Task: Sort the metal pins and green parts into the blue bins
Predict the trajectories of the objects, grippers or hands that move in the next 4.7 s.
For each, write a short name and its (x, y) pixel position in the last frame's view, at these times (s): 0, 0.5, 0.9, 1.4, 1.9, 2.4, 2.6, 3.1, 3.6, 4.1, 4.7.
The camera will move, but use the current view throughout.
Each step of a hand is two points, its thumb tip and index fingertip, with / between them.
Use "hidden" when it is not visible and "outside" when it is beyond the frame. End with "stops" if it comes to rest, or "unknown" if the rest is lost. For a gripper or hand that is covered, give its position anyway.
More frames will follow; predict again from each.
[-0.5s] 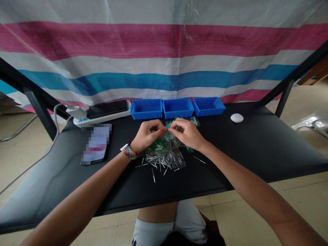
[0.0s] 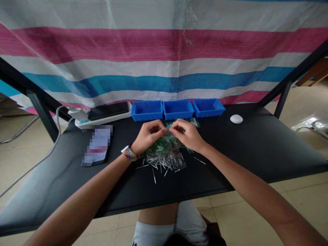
small clear bag of metal pins: (169, 135) (168, 134) (170, 132) (170, 128) (169, 128) (169, 129) (169, 126) (146, 109) hidden hidden hidden
small clear bag of metal pins: hidden hidden hidden hidden hidden hidden hidden hidden hidden (174, 157) (175, 136)
left hand: (170, 129)/(165, 134) (169, 128)/(164, 135) (170, 127)/(168, 132) (171, 130)/(169, 128) (171, 132)/(169, 129) (165, 123)/(165, 135) (169, 128)/(168, 128) (147, 112)/(147, 113) (142, 114)/(145, 113) (145, 117)/(148, 116) (151, 118)/(155, 120)
right hand: (170, 130)/(171, 133) (169, 132)/(170, 133) (171, 129)/(172, 130) (171, 132)/(171, 127) (169, 132)/(172, 129) (177, 129)/(172, 130) (178, 129)/(170, 123) (178, 132)/(168, 123) (173, 148)/(175, 151) (176, 157)/(175, 155) (178, 131)/(178, 132)

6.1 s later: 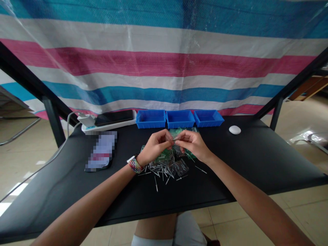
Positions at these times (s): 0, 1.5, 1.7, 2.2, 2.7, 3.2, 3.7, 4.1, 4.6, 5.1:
small clear bag of metal pins: (174, 143) (175, 139) (172, 140) (174, 137) (169, 125) (146, 119) (149, 120) hidden hidden hidden
small clear bag of metal pins: (180, 167) (180, 167) (180, 167) (180, 167) (180, 167) (180, 167) (180, 167) (177, 165) (177, 161) (176, 136)
left hand: (177, 142)/(172, 143) (167, 130)/(168, 146) (169, 131)/(172, 143) (174, 135)/(175, 137) (165, 128)/(163, 126) (142, 121)/(142, 115) (151, 127)/(148, 118) (151, 128)/(152, 116) (154, 128)/(156, 122) (175, 136)/(174, 144)
right hand: (174, 143)/(177, 141) (180, 138)/(179, 139) (180, 142)/(174, 143) (178, 137)/(180, 135) (180, 135)/(180, 129) (180, 138)/(179, 135) (175, 152)/(173, 151) (171, 171)/(174, 161) (175, 156)/(171, 149) (180, 136)/(180, 129)

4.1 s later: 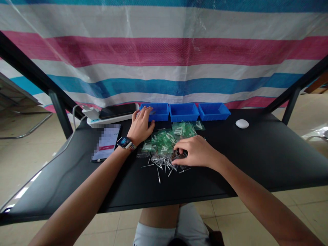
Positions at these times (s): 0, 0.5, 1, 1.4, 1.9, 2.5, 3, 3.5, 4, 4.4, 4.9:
small clear bag of metal pins: (180, 158) (179, 153) (179, 128) (178, 134) (178, 133) (178, 132) (177, 134) (179, 135) (166, 115) (149, 111) hidden
left hand: (154, 121)/(154, 109) (156, 121)/(159, 114) (177, 129)/(176, 137) (176, 130)/(174, 139) (172, 123)/(175, 141) (178, 131)/(177, 135) (180, 133)/(176, 138) (180, 135)/(177, 138) (166, 119)/(165, 125) (151, 111)/(153, 113) (151, 116)/(152, 115)
right hand: (173, 164)/(177, 154) (178, 149)/(173, 142) (183, 128)/(182, 121) (182, 128)/(183, 130) (183, 128)/(181, 128) (180, 130)/(185, 128) (179, 135)/(183, 119) (179, 135)/(181, 124) (180, 131)/(182, 123) (180, 134)/(179, 130) (185, 143)/(186, 145)

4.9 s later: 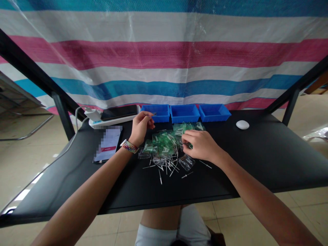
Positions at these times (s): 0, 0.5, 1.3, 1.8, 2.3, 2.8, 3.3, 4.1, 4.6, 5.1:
small clear bag of metal pins: (183, 146) (179, 132) (177, 134) (178, 136) (179, 132) (178, 135) (152, 110) hidden hidden hidden
small clear bag of metal pins: hidden hidden hidden hidden hidden hidden hidden (183, 146) (182, 136) (177, 138)
left hand: (152, 118)/(153, 116) (170, 126)/(171, 131) (180, 139)/(176, 137) (179, 136)/(174, 138) (174, 128)/(174, 137) (177, 132)/(177, 133) (153, 114)/(151, 109) (157, 120)/(158, 118) (178, 134)/(176, 137) (177, 133)/(173, 139)
right hand: (186, 144)/(187, 146) (184, 129)/(186, 131) (179, 135)/(181, 136) (181, 133)/(180, 133) (183, 131)/(181, 130) (184, 133)/(180, 134) (183, 135)/(180, 138) (187, 141)/(186, 146) (183, 131)/(186, 133) (179, 136)/(180, 133)

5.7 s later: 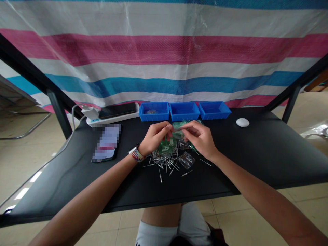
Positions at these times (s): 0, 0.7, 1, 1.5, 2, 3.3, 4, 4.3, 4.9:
small clear bag of metal pins: (177, 134) (178, 133) (179, 131) (179, 129) (152, 111) hidden hidden hidden hidden
small clear bag of metal pins: (187, 160) (187, 160) (187, 160) (187, 160) (187, 160) (181, 138) (177, 133) (179, 133) (179, 130)
left hand: (174, 126)/(173, 135) (177, 129)/(174, 134) (178, 130)/(175, 133) (179, 131)/(177, 129) (154, 113)/(153, 110) (172, 137)/(174, 138) (175, 130)/(174, 133) (177, 130)/(175, 131) (175, 127)/(176, 127)
right hand: (182, 131)/(181, 131) (183, 133)/(183, 119) (179, 135)/(181, 127) (181, 131)/(184, 124) (184, 130)/(184, 124) (185, 135)/(181, 131) (181, 131)/(183, 132) (183, 128)/(182, 129) (185, 127)/(182, 126)

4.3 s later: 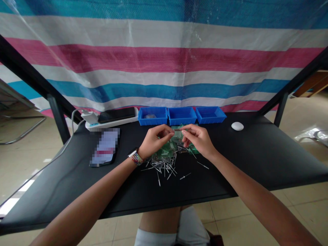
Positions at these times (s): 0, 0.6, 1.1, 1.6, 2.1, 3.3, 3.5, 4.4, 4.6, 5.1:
small clear bag of metal pins: (177, 136) (177, 134) (175, 134) (160, 116) stops
small bag of green parts: hidden hidden hidden (196, 146) (189, 143) (179, 133) (178, 133) (180, 132) (179, 133) (177, 134)
left hand: (175, 134)/(173, 135) (173, 131)/(174, 131) (175, 134)/(175, 121) (159, 120)/(156, 118) (148, 117)/(153, 115) (178, 134)/(171, 139) (178, 134)/(171, 139) (179, 136)/(172, 141) (178, 137)/(172, 143) (174, 132)/(166, 143)
right hand: (181, 132)/(180, 133) (183, 131)/(180, 130) (181, 133)/(180, 130) (192, 125)/(190, 123) (185, 149)/(193, 140) (180, 135)/(182, 132) (180, 135)/(181, 132) (180, 135)/(183, 133) (180, 136)/(181, 134) (183, 131)/(181, 135)

